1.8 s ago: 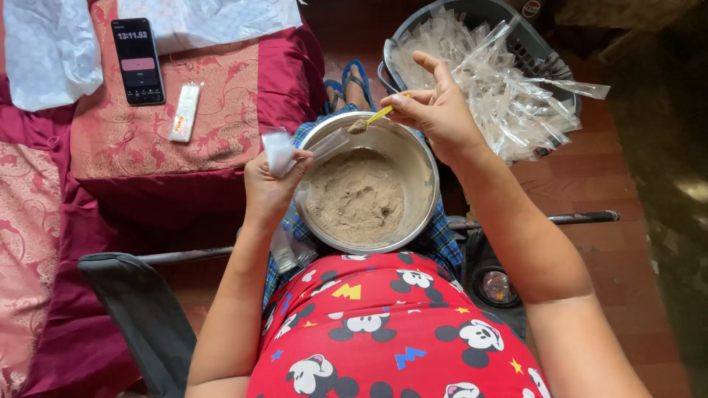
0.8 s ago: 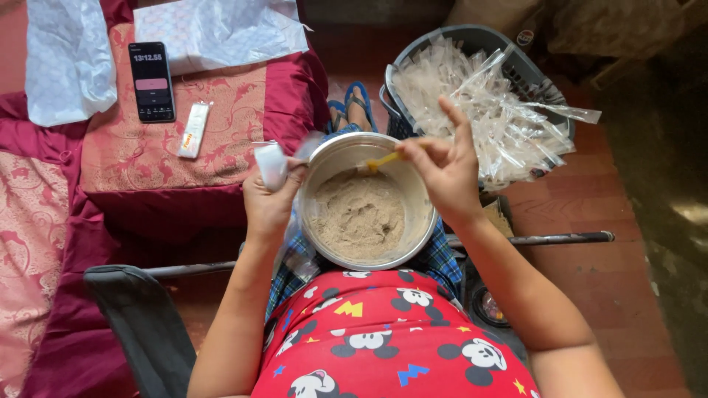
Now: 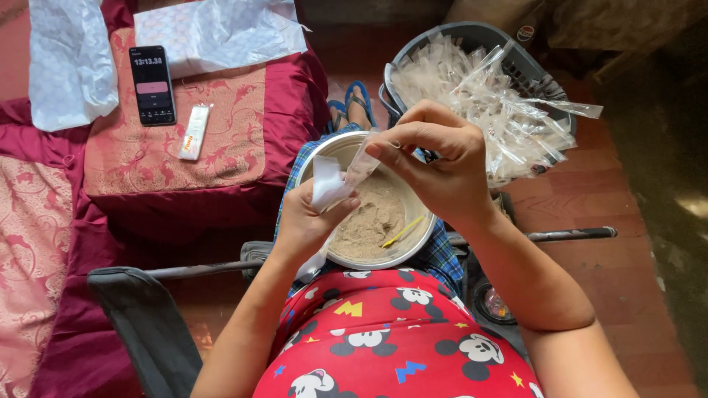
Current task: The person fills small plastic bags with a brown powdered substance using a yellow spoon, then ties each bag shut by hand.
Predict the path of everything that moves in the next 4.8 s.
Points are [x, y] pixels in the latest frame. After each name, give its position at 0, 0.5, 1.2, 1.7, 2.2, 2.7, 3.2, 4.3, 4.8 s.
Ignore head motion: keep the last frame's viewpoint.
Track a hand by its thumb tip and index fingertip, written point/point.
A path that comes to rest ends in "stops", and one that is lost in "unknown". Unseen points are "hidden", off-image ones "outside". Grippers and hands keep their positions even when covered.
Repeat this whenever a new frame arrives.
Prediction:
yellow plastic spoon: [403, 231] [403, 231] [403, 231] [403, 231] [403, 231] [403, 231] [394, 228] [384, 222] [382, 235]
bundle of empty plastic bags: [326, 182] [327, 184] [293, 170] [302, 166] [323, 178] [291, 168] [304, 175] [305, 176] [312, 180]
small clear plastic bag: [361, 165] [373, 155] [344, 182] [346, 182] [370, 164] [496, 56] hidden hidden hidden
left hand: [360, 203]/[352, 185] [360, 204]/[362, 199] [328, 167]/[336, 162] [345, 180]/[338, 174] [358, 195]/[352, 182] [316, 174]/[317, 167] [332, 183]/[331, 177] [331, 183]/[330, 177] [310, 164]/[339, 172]
right hand: [367, 148]/[369, 146] [389, 109]/[393, 109] [359, 175]/[357, 178] [356, 186]/[354, 181] [386, 134]/[385, 139] [535, 8]/[535, 34] [400, 200]/[410, 210] [407, 226]/[411, 235] [379, 248]/[388, 233]

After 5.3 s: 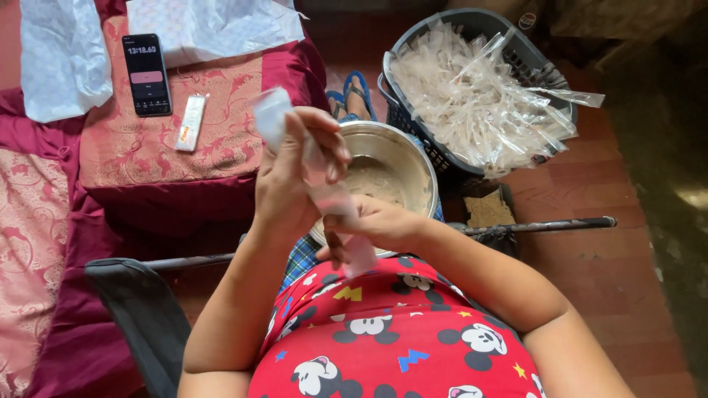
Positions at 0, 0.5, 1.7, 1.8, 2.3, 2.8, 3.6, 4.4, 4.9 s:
yellow plastic spoon: [382, 227] [382, 227] [382, 227] [382, 227] [382, 227] [382, 227] [382, 227] [380, 195] [362, 175]
bundle of empty plastic bags: [290, 144] [337, 214] [305, 157] [315, 162] [243, 150] [280, 163] stops
small clear plastic bag: hidden hidden hidden hidden [309, 193] [314, 193] [331, 156] [327, 148] [324, 150]
left hand: [287, 115]/[336, 123] [260, 121]/[265, 109] [337, 180]/[340, 206] [344, 175]/[347, 203] [260, 132]/[283, 153] [327, 187]/[328, 171] [326, 166]/[319, 166] [320, 160]/[316, 155] [318, 164]/[313, 159]
right hand: [320, 224]/[334, 250] [370, 255]/[372, 288] [348, 166]/[319, 151] [347, 151]/[333, 143] [334, 216]/[331, 214] [326, 160]/[322, 159] [383, 193]/[375, 165] [385, 194]/[384, 189] [365, 170]/[366, 159]

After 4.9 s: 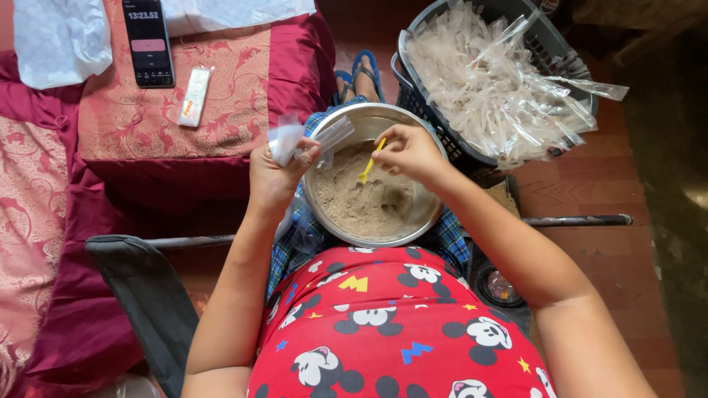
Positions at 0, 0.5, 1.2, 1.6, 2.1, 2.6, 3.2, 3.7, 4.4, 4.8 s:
yellow plastic spoon: [372, 161] [371, 125] [402, 231] stops
bundle of empty plastic bags: [285, 142] [299, 143] [304, 146] [317, 147] [320, 154] [292, 138] [293, 129] [321, 149] [312, 141] [300, 139]
small clear plastic bag: [333, 134] [345, 140] [336, 141] [357, 140] [375, 116] [343, 149] [331, 158] [384, 129] [452, 75] [435, 92]
left hand: [326, 148]/[321, 143] [341, 154]/[333, 144] [349, 155]/[338, 148] [357, 170]/[345, 159] [349, 169]/[355, 173] [328, 142]/[338, 139] [324, 138]/[319, 137] [352, 160]/[347, 154] [338, 154]/[337, 167] [329, 131]/[340, 154]
right hand: [373, 156]/[375, 145] [374, 116]/[378, 102] [383, 232]/[395, 212] [359, 119]/[363, 121] [409, 57]/[411, 64] [361, 142]/[358, 146] [342, 182]/[336, 175] [427, 78]/[422, 79] [426, 67]/[433, 46] [341, 165]/[348, 162]

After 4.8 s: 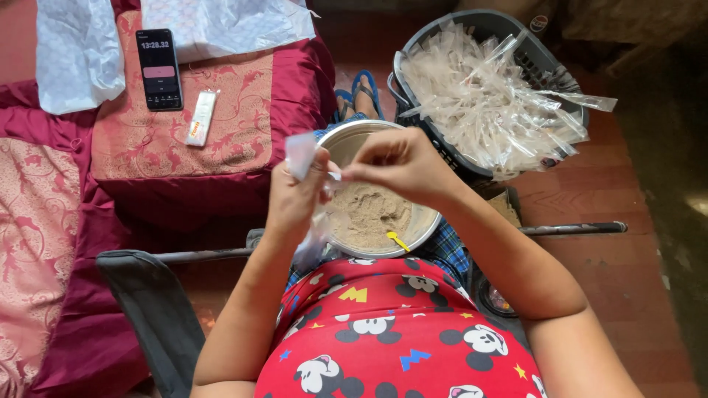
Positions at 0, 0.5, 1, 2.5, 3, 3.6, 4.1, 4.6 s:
yellow plastic spoon: [398, 241] [398, 241] [398, 241] [375, 121] [371, 198] [395, 242] stops
bundle of empty plastic bags: [300, 155] [314, 161] [297, 155] [289, 159] [265, 150] [324, 163] [325, 165] [276, 142]
small clear plastic bag: [333, 172] [357, 160] [351, 156] [331, 149] [290, 140] [354, 156] [360, 145] [340, 160]
left hand: [328, 146]/[338, 168] [346, 171]/[339, 174] [344, 164]/[334, 163] [322, 161]/[317, 157] [295, 150]/[290, 152] [368, 183]/[353, 171] [363, 181]/[361, 175] [319, 132]/[323, 130]
right hand: [339, 178]/[345, 175] [367, 141]/[370, 151] [394, 179]/[380, 144] [384, 109]/[386, 104] [385, 189]/[377, 199] [352, 143]/[352, 143] [355, 122]/[362, 132] [328, 202]/[329, 205]

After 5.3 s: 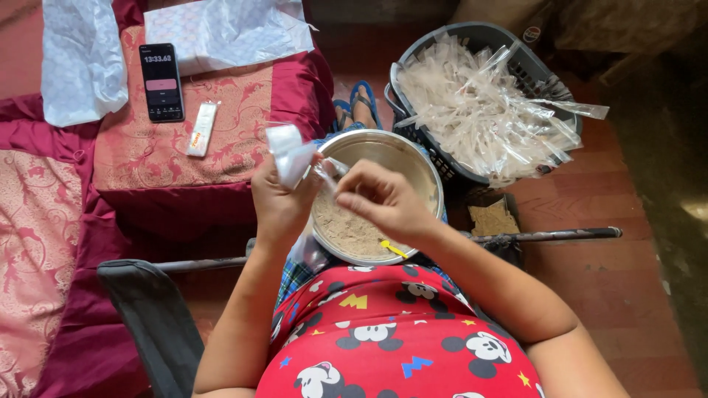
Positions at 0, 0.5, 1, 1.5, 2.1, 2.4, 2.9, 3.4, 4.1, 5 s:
yellow plastic spoon: [393, 249] [393, 249] [393, 249] [393, 249] [393, 249] [393, 249] [389, 246] [363, 178] [372, 125] [399, 236]
bundle of empty plastic bags: [290, 154] [326, 177] [307, 164] [325, 172] [316, 171] [310, 172] [275, 161] [281, 163] [284, 166] [300, 165]
small clear plastic bag: [330, 174] [387, 149] [483, 69] hidden hidden hidden hidden hidden hidden hidden
small clear plastic bag: hidden hidden hidden hidden [357, 169] [356, 165] [325, 148] [322, 144] [329, 150] [331, 160]
left hand: [325, 162]/[320, 156] [354, 192]/[349, 182] [319, 171]/[330, 184] [369, 185]/[357, 178] [349, 183]/[343, 186] [346, 176]/[343, 184] [314, 161]/[308, 158] [316, 159]/[312, 160] [311, 166]/[309, 168] [338, 171]/[328, 168]
right hand: [336, 200]/[333, 194] [421, 99]/[414, 101] [479, 30]/[486, 27] [340, 170]/[343, 165] [369, 150]/[373, 158] [375, 149]/[371, 149] [404, 260]/[396, 260] [367, 157]/[366, 149] [383, 108]/[387, 101] [375, 225]/[381, 196]

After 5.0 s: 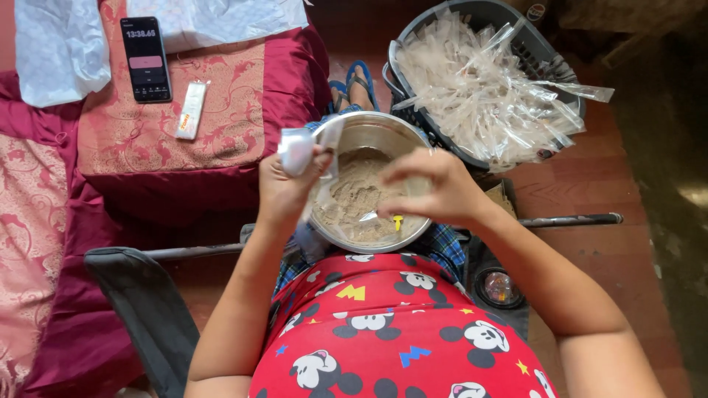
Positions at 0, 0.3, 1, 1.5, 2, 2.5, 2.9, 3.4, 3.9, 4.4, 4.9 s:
bundle of empty plastic bags: [295, 150] [316, 154] [288, 159] [291, 154] [268, 138] [293, 165] [254, 146] [283, 150] [283, 151] [306, 154] [290, 145]
small clear plastic bag: [329, 146] [347, 151] [335, 155] [342, 167] [310, 162] [366, 136] [494, 51] hidden hidden hidden hidden
small clear plastic bag: [367, 219] [367, 219] [367, 219] [367, 219] [367, 219] [367, 219] [367, 219] [363, 214] [355, 206] [334, 158] [321, 181]
left hand: [336, 157]/[324, 154] [353, 174]/[341, 152] [325, 158]/[325, 172] [331, 170]/[335, 169] [308, 152]/[301, 139] [327, 184]/[321, 166] [291, 151]/[282, 146] [320, 158]/[312, 150] [319, 157]/[312, 150] [334, 144]/[334, 165] [324, 144]/[325, 138]
right hand: [373, 213]/[380, 184] [345, 128]/[350, 123] [355, 111]/[356, 128] [358, 129]/[342, 146] [321, 195]/[315, 187] [410, 85]/[410, 85] outside/[556, 47] [366, 222]/[356, 215] [337, 232]/[339, 222] [327, 159]/[327, 158] [323, 212]/[326, 211]

